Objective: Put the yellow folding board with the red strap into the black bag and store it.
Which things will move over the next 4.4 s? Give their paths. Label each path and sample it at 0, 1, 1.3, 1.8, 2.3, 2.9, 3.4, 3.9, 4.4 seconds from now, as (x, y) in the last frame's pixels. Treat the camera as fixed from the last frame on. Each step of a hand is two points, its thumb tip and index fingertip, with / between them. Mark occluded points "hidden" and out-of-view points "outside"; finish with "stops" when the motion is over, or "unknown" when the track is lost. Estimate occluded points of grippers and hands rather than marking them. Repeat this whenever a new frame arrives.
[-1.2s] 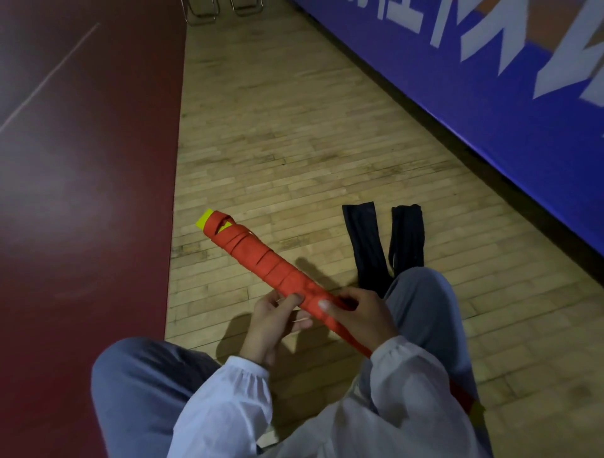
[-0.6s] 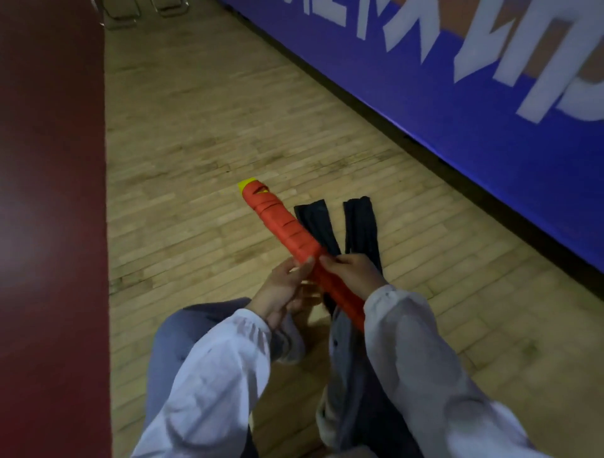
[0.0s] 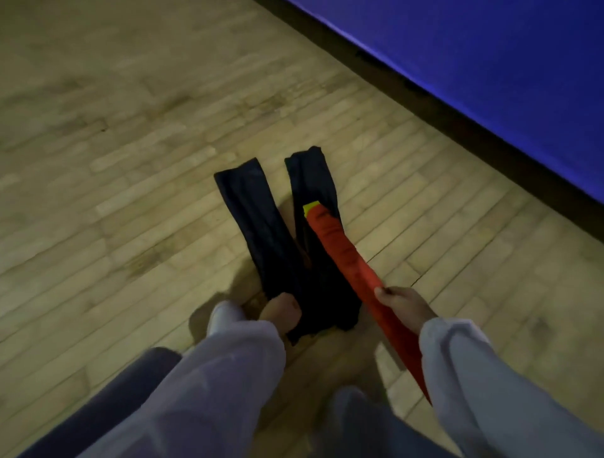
yellow folding board wrapped in red strap: (375, 297) (347, 312) (344, 316) (343, 317) (357, 305) (324, 289) (305, 287) (310, 280) hidden
long black fabric bag: (265, 241) (271, 229) (270, 230) (263, 213) (292, 222) (287, 224) (288, 227) (287, 229) (284, 237)
left hand: (295, 305)/(296, 310) (273, 284)/(283, 280) (278, 280)/(289, 274) (278, 255)/(275, 229) (336, 292)/(323, 255) (317, 288)/(309, 281) (289, 262)/(281, 266) (294, 285)/(296, 302) (275, 265)/(290, 271)
right hand: (373, 291)/(373, 300) (341, 299)/(339, 308) (339, 307)/(338, 315) (340, 309)/(343, 313) (339, 257)/(340, 251) (324, 256)/(322, 260) (323, 278)/(317, 289) (308, 264)/(301, 262) (307, 274)/(300, 277)

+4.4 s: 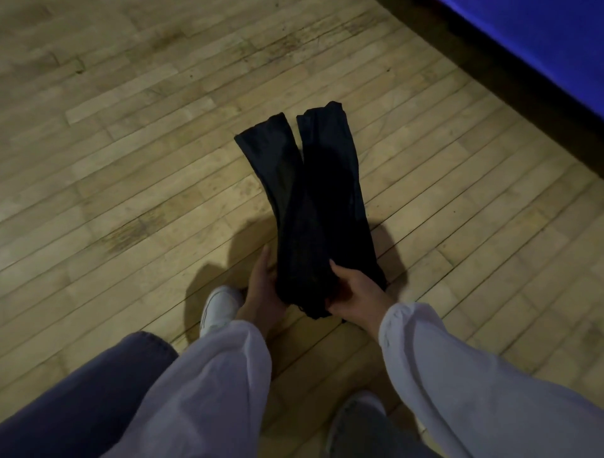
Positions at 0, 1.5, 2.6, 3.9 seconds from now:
long black fabric bag: (295, 217) (287, 201) hidden hidden
long black fabric bag: (343, 206) (296, 206) hidden hidden
left hand: (281, 250)/(299, 258) (293, 173)/(311, 197) unknown
right hand: (322, 265)/(312, 267) (280, 213)/(299, 195) unknown

